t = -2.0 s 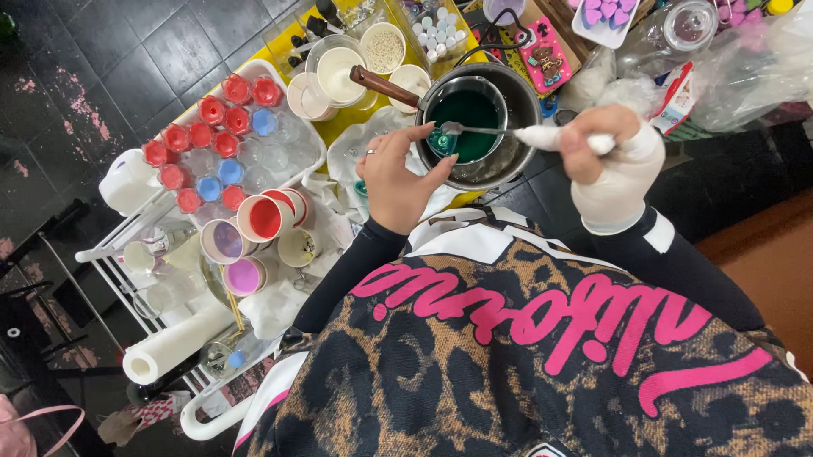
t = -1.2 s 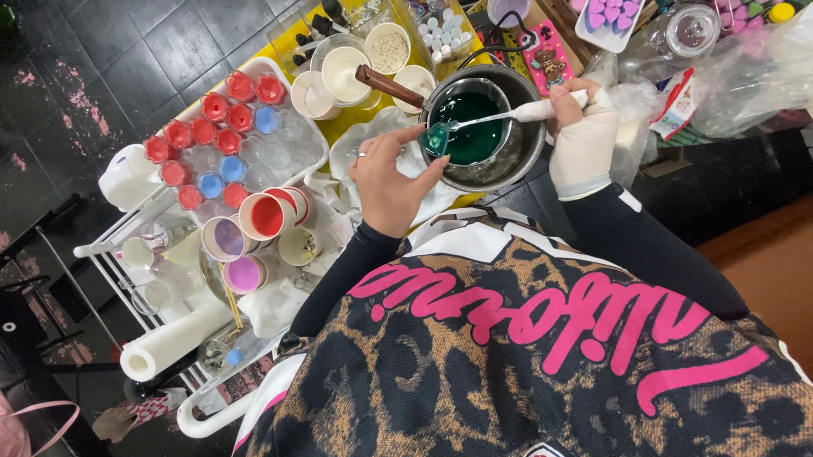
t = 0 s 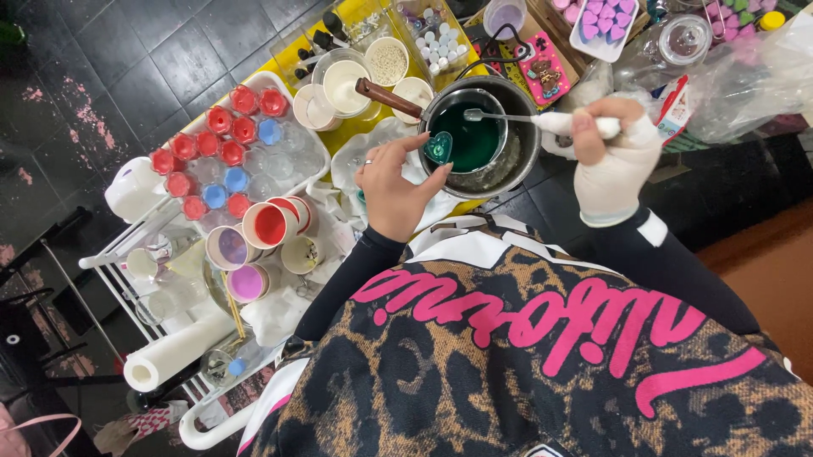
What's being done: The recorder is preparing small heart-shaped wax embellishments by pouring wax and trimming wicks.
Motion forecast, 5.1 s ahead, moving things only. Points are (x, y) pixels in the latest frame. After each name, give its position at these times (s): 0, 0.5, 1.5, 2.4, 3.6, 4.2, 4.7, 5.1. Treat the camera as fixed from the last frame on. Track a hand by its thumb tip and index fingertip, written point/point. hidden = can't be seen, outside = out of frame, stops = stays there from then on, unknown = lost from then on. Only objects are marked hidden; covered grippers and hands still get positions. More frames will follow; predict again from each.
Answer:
metal spoon with white wrapped handle: (540, 121) (516, 118) (508, 155) (516, 114) (532, 125) (520, 112) (535, 114) (521, 146)
right hand: (582, 114)/(585, 125) (547, 97)/(550, 98) (544, 156)/(553, 164) (554, 91)/(553, 93) (581, 122)/(584, 127) (559, 91)/(560, 91) (597, 94)/(596, 101) (564, 143)/(570, 152)

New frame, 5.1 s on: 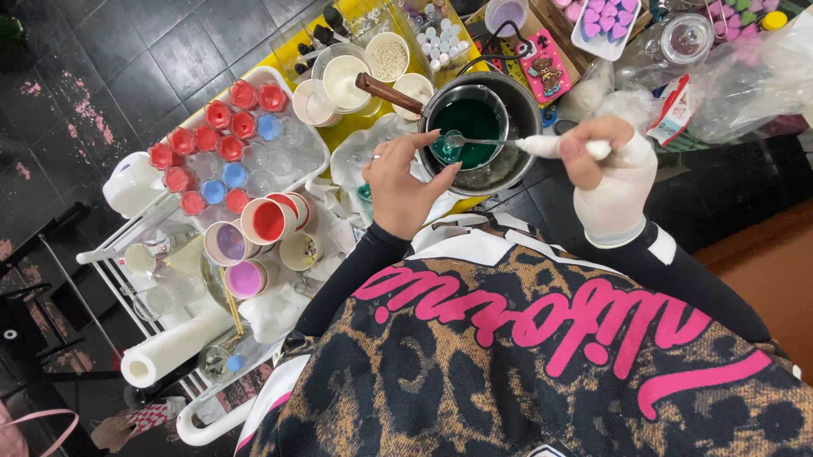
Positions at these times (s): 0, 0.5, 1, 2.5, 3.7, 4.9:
metal spoon with white wrapped handle: (525, 145) (540, 114) (525, 114) (530, 111) (525, 135) (521, 113)
right hand: (568, 142)/(574, 151) (580, 108)/(584, 117) (563, 95)/(565, 98) (564, 106)/(569, 110) (575, 128)/(580, 134) (567, 92)/(571, 95)

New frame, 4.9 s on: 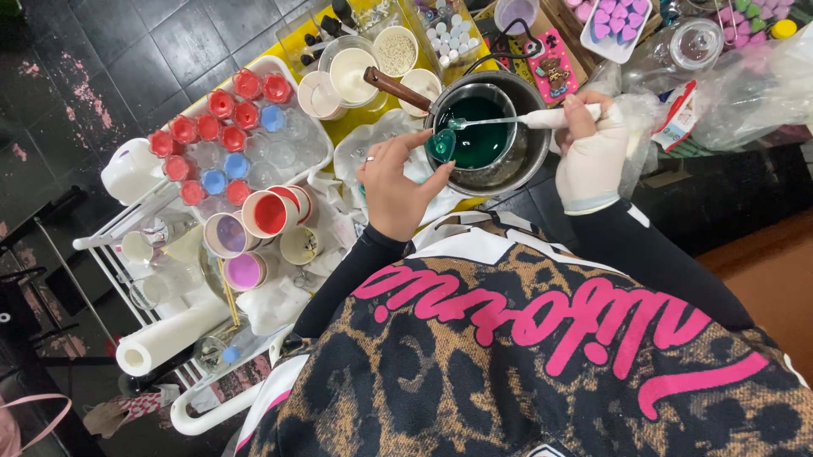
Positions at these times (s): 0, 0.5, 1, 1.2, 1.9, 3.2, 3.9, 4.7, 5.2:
metal spoon with white wrapped handle: (525, 119) (537, 135) (523, 157) (544, 125) (522, 115) (522, 163) (523, 153) (525, 110) (549, 111)
right hand: (572, 100)/(576, 103) (591, 122)/(593, 121) (561, 169)/(573, 171) (580, 127)/(587, 133) (568, 97)/(568, 100) (554, 178)/(570, 178) (562, 161)/(572, 161) (564, 90)/(565, 89) (611, 92)/(612, 93)

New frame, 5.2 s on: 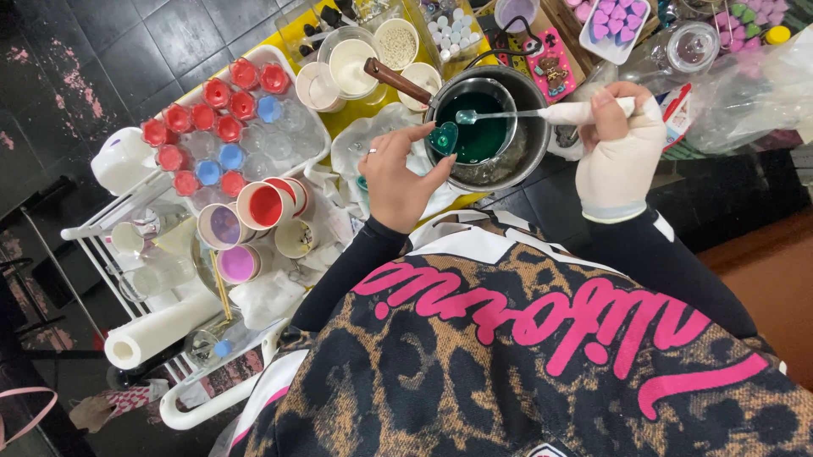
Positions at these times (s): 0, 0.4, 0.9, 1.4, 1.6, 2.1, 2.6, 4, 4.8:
metal spoon with white wrapped handle: (544, 113) (533, 137) (550, 127) (527, 113) (530, 110) (542, 124) (525, 151) (535, 122) (540, 119)
right hand: (605, 96)/(607, 97) (584, 133)/(587, 139) (598, 128)/(604, 130) (568, 95)/(567, 94) (579, 91)/(581, 91) (601, 110)/(603, 114) (561, 157)/(574, 161) (593, 104)/(594, 114) (582, 114)/(586, 116)

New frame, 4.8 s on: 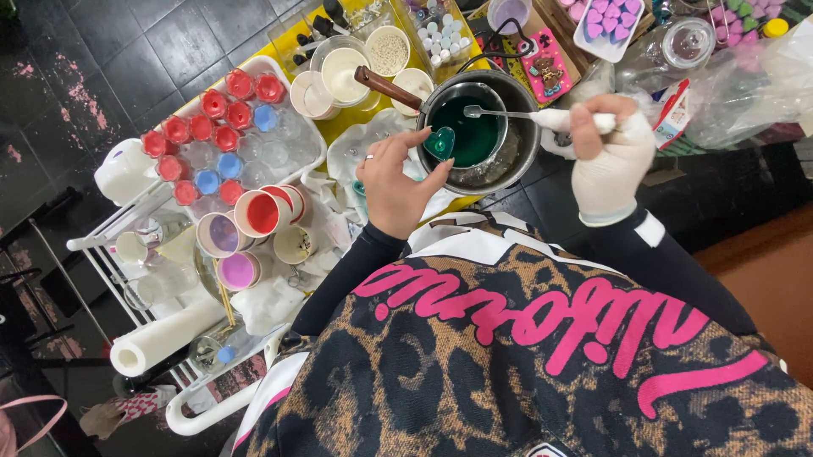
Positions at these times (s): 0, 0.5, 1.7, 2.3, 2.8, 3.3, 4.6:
metal spoon with white wrapped handle: (537, 117) (521, 118) (521, 153) (519, 115) (535, 113) (522, 145) (529, 109)
right hand: (579, 111)/(582, 113) (562, 98)/(563, 99) (561, 159)/(574, 166) (555, 97)/(557, 97) (592, 95)/(596, 95) (568, 147)/(575, 154) (583, 91)/(586, 92)

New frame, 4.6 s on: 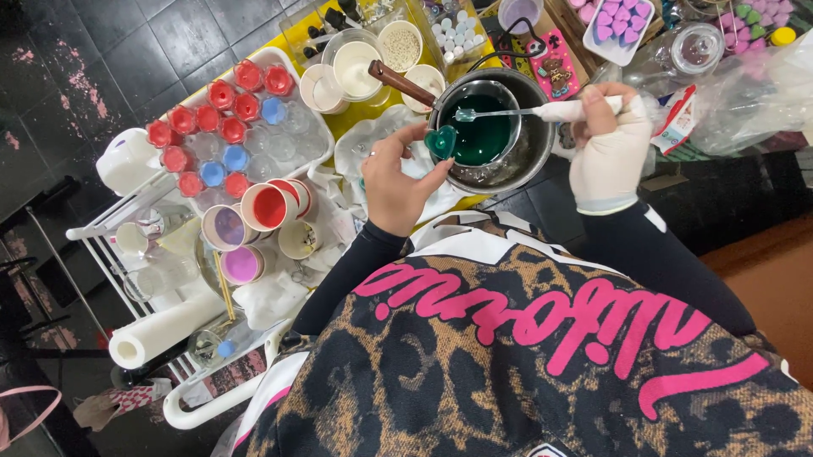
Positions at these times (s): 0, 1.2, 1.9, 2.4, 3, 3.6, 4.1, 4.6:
metal spoon with white wrapped handle: (537, 110) (550, 105) (526, 100) (523, 104) (549, 104) (528, 138) (534, 105) (528, 103)
right hand: (593, 94)/(595, 95) (584, 115)/(594, 106) (557, 92)/(558, 85) (566, 78)/(566, 78) (614, 75)/(610, 75) (563, 140)/(577, 140) (562, 90)/(563, 87) (580, 77)/(576, 78)

